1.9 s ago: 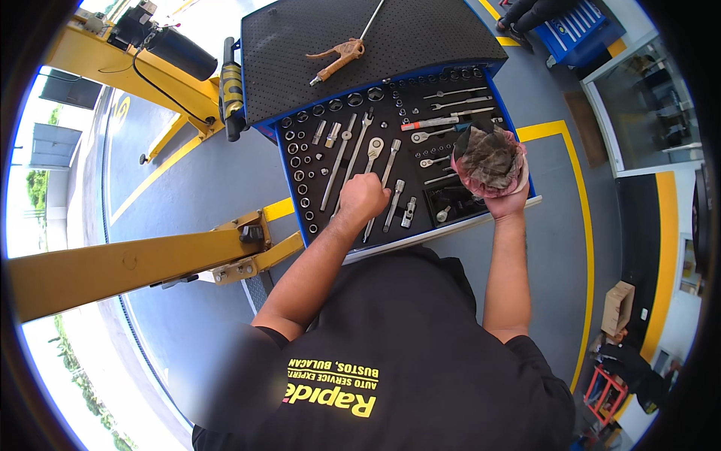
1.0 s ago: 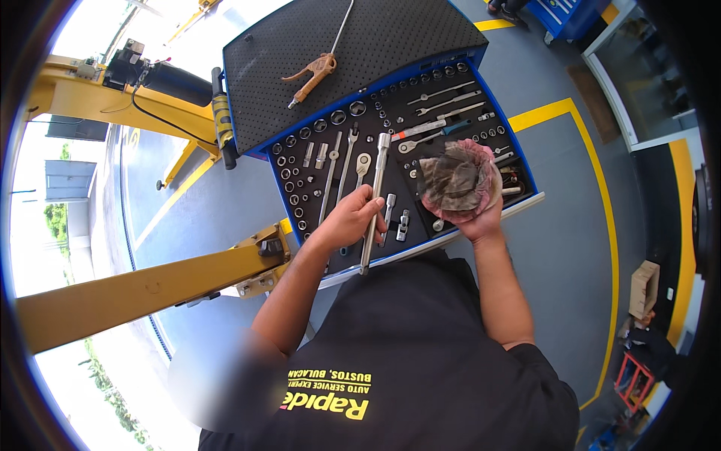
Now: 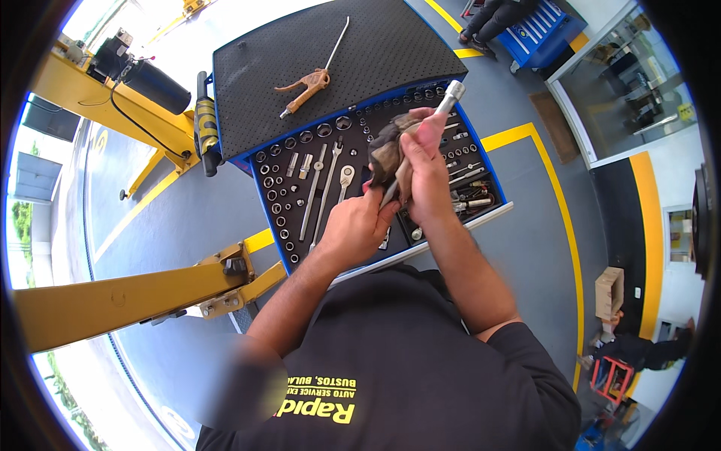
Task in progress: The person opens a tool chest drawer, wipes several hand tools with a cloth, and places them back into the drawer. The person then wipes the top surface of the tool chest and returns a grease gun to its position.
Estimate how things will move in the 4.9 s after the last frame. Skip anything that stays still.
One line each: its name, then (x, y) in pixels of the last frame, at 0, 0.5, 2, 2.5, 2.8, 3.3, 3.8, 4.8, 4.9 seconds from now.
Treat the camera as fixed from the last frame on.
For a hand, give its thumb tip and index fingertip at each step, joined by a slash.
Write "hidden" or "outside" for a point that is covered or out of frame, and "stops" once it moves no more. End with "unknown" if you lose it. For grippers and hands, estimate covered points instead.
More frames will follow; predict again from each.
dirty pink cloth: (401, 150) (393, 148) (396, 141) (429, 144) (469, 139) (456, 181) (450, 183) stops
long chrome extension bar: (418, 147) (407, 154) (425, 146) (397, 199) (360, 217) (351, 206) stops
left hand: (396, 207)/(378, 205) (386, 223)/(370, 219) (348, 195)/(355, 197) (378, 239)/(362, 250) (349, 250)/(340, 265) (351, 241)/(339, 251) (351, 245)/(338, 249) (345, 261)/(350, 234) (345, 261)/(350, 233)
right hand: (419, 124)/(424, 107) (403, 127)/(411, 107) (398, 139)/(389, 129) (455, 119)/(452, 109) (474, 128)/(474, 119) (454, 179)/(456, 169) (452, 179)/(451, 176) stops

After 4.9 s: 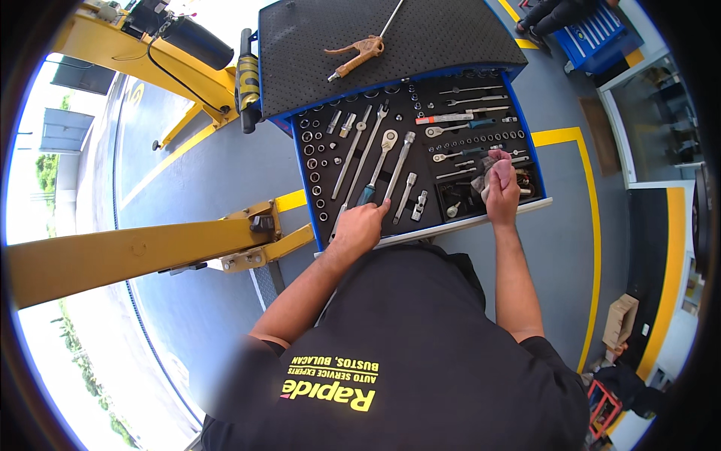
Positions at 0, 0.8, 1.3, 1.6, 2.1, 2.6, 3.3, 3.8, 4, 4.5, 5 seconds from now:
dirty pink cloth: (492, 171) (403, 177) (406, 179) (417, 151) (480, 145) (481, 171) (404, 198) (408, 199) (411, 191) (417, 197) (404, 194)
short chrome extension bar: (404, 197) (404, 197) (404, 197) (404, 197) (404, 197) (400, 198) (392, 162) (397, 174) (400, 155) (399, 158) (366, 160)
left hand: (377, 228)/(386, 201) (376, 219)/(386, 204) (378, 224)/(387, 209) (384, 216)/(388, 199) (391, 198)/(395, 182) (418, 183)/(418, 169) (404, 150)/(397, 144) (389, 159)/(409, 169) (389, 143)/(404, 152) (409, 142)/(417, 140) (381, 135)/(394, 133)
right hand: (494, 167)/(495, 165) (397, 185)/(394, 181) (401, 185)/(400, 180) (403, 160)/(403, 155) (475, 146)/(472, 140) (482, 168)/(479, 167) (404, 174)/(394, 165) (405, 179)/(387, 182) (401, 176)/(387, 171) (412, 169)/(396, 187) (399, 166)/(381, 183)

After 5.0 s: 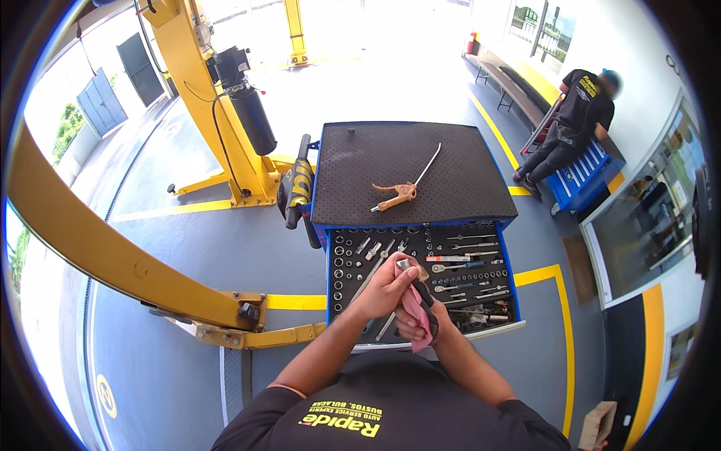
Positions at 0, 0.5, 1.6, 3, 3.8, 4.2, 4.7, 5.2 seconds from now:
dirty pink cloth: (418, 309) (414, 290) (401, 306) (468, 299) (466, 301) (467, 299) (467, 301) (430, 261)
short chrome extension bar: (409, 277) (413, 263) (400, 278) (405, 318) stops
chrome sliding T-handle bar: (372, 272) (372, 272) (372, 272) (372, 272) (372, 272) (372, 272) (366, 272) (415, 289)
left hand: (411, 265)/(417, 266) (370, 232)/(413, 242) (399, 278)/(401, 268) (411, 300)/(415, 299) (350, 298)/(349, 289) (370, 275)/(366, 267) (373, 271)/(364, 265) (416, 296)/(404, 290)
right hand: (418, 289)/(403, 299) (423, 269)/(398, 279) (409, 286)/(403, 287) (470, 299)/(476, 295) (467, 299)/(474, 296) (468, 299)/(474, 296) (468, 299)/(473, 296) (424, 268)/(445, 242)

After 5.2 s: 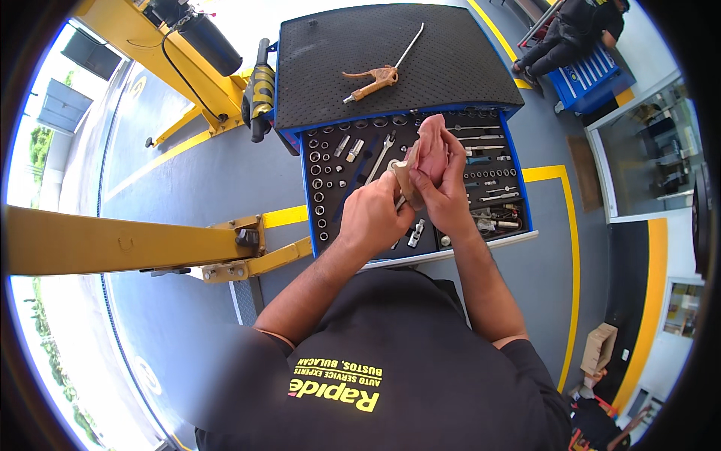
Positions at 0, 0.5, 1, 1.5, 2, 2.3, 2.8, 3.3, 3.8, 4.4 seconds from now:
dirty pink cloth: (422, 158) (458, 151) (456, 149) (470, 140) (455, 197) (474, 209) (463, 207) (416, 190) (410, 210) (366, 218)
chrome sliding T-handle bar: (403, 198) (402, 190) (412, 188) (417, 185) (457, 181) (469, 196) (467, 186) (437, 147) (412, 152) (359, 157)
left hand: (409, 202)/(393, 196) (405, 206)/(390, 201) (408, 206)/(394, 202) (416, 204)/(400, 202) (388, 185)/(374, 181) (381, 180)/(382, 176) (441, 211)/(426, 169) (352, 175)/(387, 146) (389, 199)/(410, 163) (360, 161)/(384, 171)
right hand: (416, 167)/(441, 132) (484, 141)/(460, 119) (461, 134)/(447, 112) (495, 126)/(468, 107) (479, 158)/(457, 154) (499, 172)/(477, 199) (485, 183)/(453, 194) (437, 169)/(417, 146) (425, 178)/(395, 181) (451, 176)/(443, 196)

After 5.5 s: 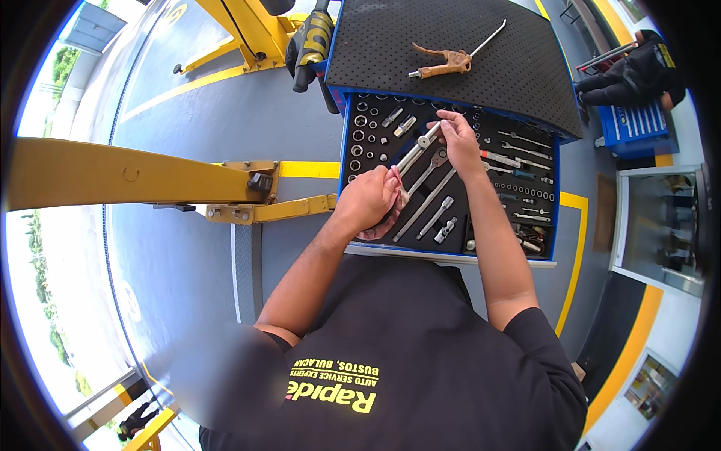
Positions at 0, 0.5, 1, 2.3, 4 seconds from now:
dirty pink cloth: (386, 211) (391, 198) (357, 221) (342, 183) (376, 174)
left hand: (394, 178)/(387, 183) (397, 162)/(385, 166) (377, 184)/(362, 187) (342, 159)/(337, 154) (390, 175)/(392, 156)
right hand: (443, 123)/(437, 117) (457, 191)/(452, 179) (412, 161)/(414, 135) (412, 198)/(411, 175) (488, 189)/(484, 175)

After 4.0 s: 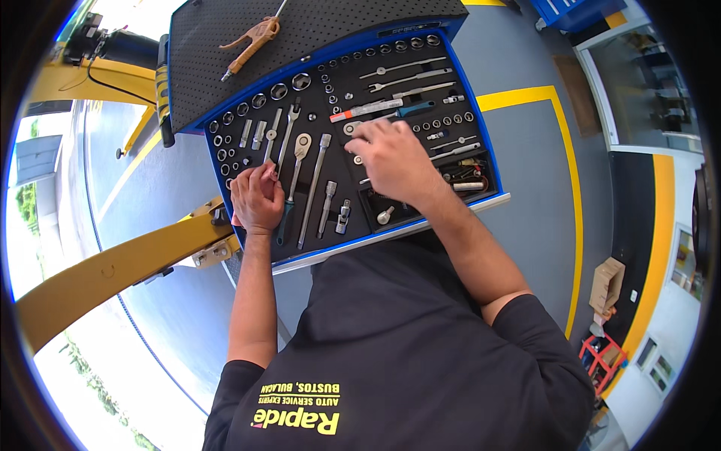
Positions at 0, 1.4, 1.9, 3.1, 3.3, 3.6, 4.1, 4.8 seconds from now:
dirty pink cloth: (259, 186) (224, 205) (250, 190) (269, 126) (273, 109) (249, 176) (270, 117) (297, 195)
white marker with orange-red cap: (366, 109) (445, 193) (426, 186) stops
left hand: (276, 179)/(266, 161) (225, 213)/(219, 202) (264, 206)/(252, 188) (269, 128)/(265, 118) (271, 112)/(267, 105) (249, 159)/(248, 151) (271, 121)/(261, 114) (260, 182)/(285, 166)
right hand: (365, 150)/(352, 137) (393, 184)/(391, 157) (364, 202)/(362, 181) (349, 213)/(346, 187) (350, 214)/(347, 188) (349, 214)/(348, 190) (348, 214)/(348, 195) (338, 151)/(318, 149)

